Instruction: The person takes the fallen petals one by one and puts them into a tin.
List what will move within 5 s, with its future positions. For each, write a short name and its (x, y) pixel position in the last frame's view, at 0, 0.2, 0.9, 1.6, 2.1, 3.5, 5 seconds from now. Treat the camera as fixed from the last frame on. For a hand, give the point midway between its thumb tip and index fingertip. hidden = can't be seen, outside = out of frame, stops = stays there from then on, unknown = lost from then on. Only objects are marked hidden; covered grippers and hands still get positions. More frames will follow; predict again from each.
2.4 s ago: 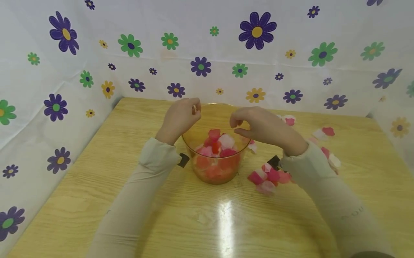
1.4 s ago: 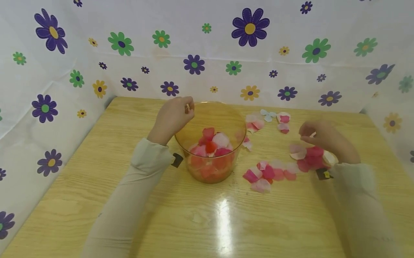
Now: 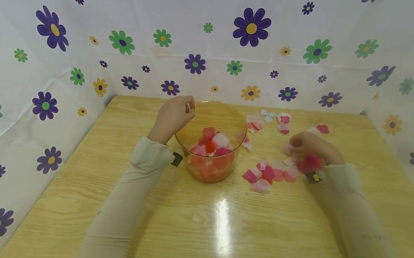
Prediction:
light pink petal: (289, 150) (287, 149) (289, 159) (282, 140) (238, 112) (205, 149) (205, 149)
right hand: (274, 149) (276, 147) (277, 155) (272, 138) (232, 114) (252, 142) (242, 168)

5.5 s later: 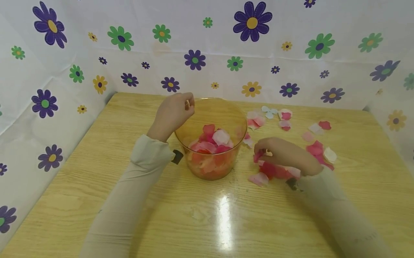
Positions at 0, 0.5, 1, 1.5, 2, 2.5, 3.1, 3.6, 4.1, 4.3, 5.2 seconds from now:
magenta petal with white edge: (258, 156) (264, 162) (264, 162) (268, 144) (236, 113) (221, 147) stops
deep pink and white petal: (285, 115) (285, 115) (285, 115) (285, 115) (285, 115) (285, 115) (285, 115) (285, 115) (283, 114) (282, 115) (284, 102)
right hand: (248, 159) (254, 160) (252, 162) (257, 147) (229, 118) (220, 119) (268, 113) (275, 112) (271, 115) (271, 115) (269, 107)

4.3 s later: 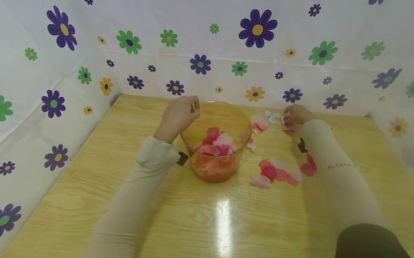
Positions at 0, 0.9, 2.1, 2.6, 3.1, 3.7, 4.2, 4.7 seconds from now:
deep pink and white petal: (285, 119) (288, 107) (220, 131) (217, 150) stops
right hand: (274, 119) (273, 111) (211, 133) (213, 136) (243, 130) (282, 126) stops

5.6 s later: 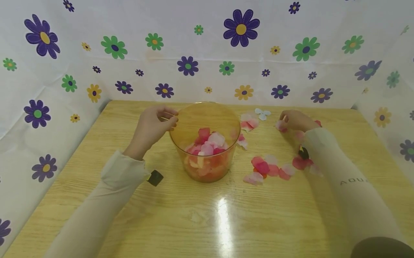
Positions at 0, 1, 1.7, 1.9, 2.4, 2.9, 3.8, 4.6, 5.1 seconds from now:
pale pink petal with dark pink tip: (281, 126) (283, 127) (279, 119) (276, 112) (241, 102) (207, 127) (213, 139) hidden hidden
right hand: (268, 125) (270, 129) (265, 121) (260, 115) (227, 108) (200, 123) (261, 105) (300, 127) (295, 123)

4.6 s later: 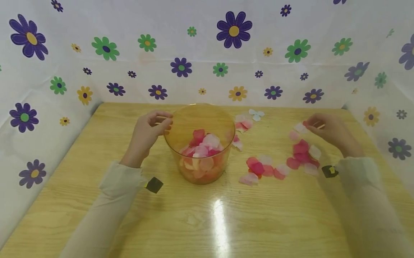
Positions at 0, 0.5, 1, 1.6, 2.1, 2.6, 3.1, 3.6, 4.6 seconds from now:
whitish pink petal: (300, 128) (300, 128) (300, 127) (301, 127) (301, 133) (300, 133) (299, 133) (299, 128) (281, 134)
right hand: (293, 127) (288, 123) (284, 128) (288, 127) (289, 132) (284, 130) (286, 133) (285, 128) (269, 136)

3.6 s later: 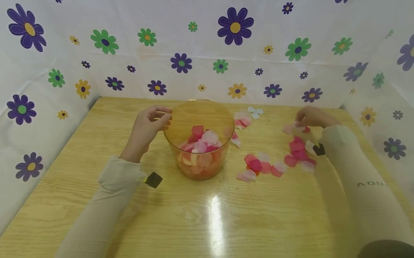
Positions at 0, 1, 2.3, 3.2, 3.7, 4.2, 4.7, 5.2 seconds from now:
whitish pink petal: (298, 127) (279, 132) (238, 93) (208, 140) hidden hidden hidden hidden
right hand: (284, 127) (267, 134) (227, 103) (200, 120) (237, 123) (247, 150) (242, 160) (244, 158)

